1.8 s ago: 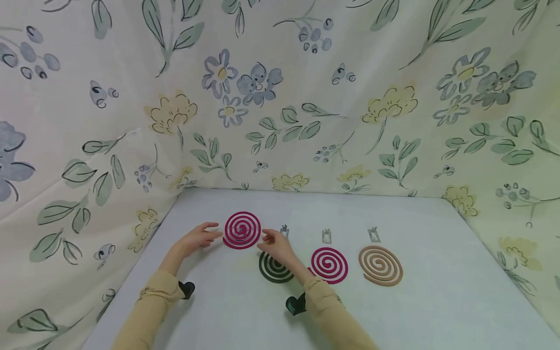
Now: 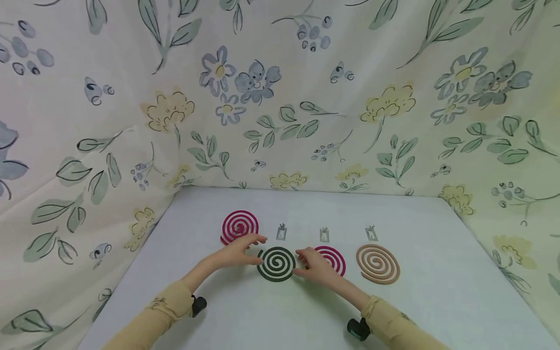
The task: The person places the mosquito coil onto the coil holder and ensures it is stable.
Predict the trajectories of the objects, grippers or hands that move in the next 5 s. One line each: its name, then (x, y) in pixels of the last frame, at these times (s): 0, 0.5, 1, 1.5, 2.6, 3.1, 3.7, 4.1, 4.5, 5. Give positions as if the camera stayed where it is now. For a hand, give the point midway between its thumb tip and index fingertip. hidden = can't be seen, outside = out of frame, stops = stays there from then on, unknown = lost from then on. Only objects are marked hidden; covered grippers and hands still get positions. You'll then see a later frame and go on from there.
dark green mosquito coil: (277, 263) (276, 264) (277, 264) (277, 265) (276, 265) (276, 264) (276, 254) (280, 241) (282, 231) (286, 217)
left hand: (264, 252) (265, 262) (265, 263) (265, 264) (265, 267) (265, 266) (265, 256) (268, 244) (270, 234) (269, 222)
right hand: (293, 265) (291, 270) (290, 271) (290, 269) (290, 269) (289, 267) (291, 255) (298, 243) (300, 233) (303, 221)

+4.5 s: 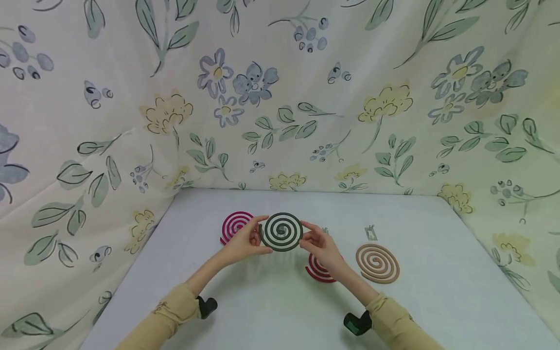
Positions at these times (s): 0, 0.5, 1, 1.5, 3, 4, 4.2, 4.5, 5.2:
dark green mosquito coil: (282, 231) (285, 217) (287, 215) (287, 214) (283, 221) stops
left hand: (269, 235) (268, 223) (272, 220) (272, 219) (271, 227) (272, 227) unknown
right hand: (299, 234) (302, 221) (303, 220) (302, 220) (296, 226) stops

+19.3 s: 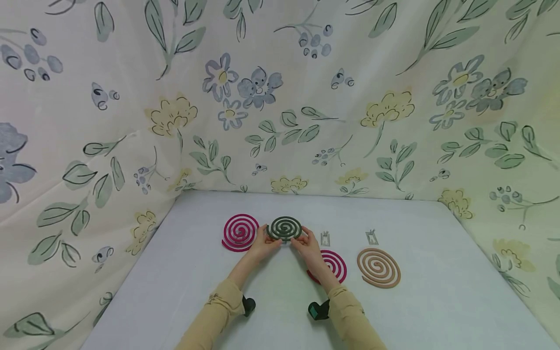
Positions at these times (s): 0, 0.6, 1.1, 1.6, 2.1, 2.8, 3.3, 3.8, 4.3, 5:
left hand: (273, 233) (272, 233) (272, 233) (272, 233) (271, 232) (274, 235) (273, 239) (276, 251) (288, 257) (305, 257)
right hand: (296, 234) (296, 233) (296, 234) (297, 233) (297, 233) (298, 232) (302, 233) (301, 241) (310, 249) (345, 259)

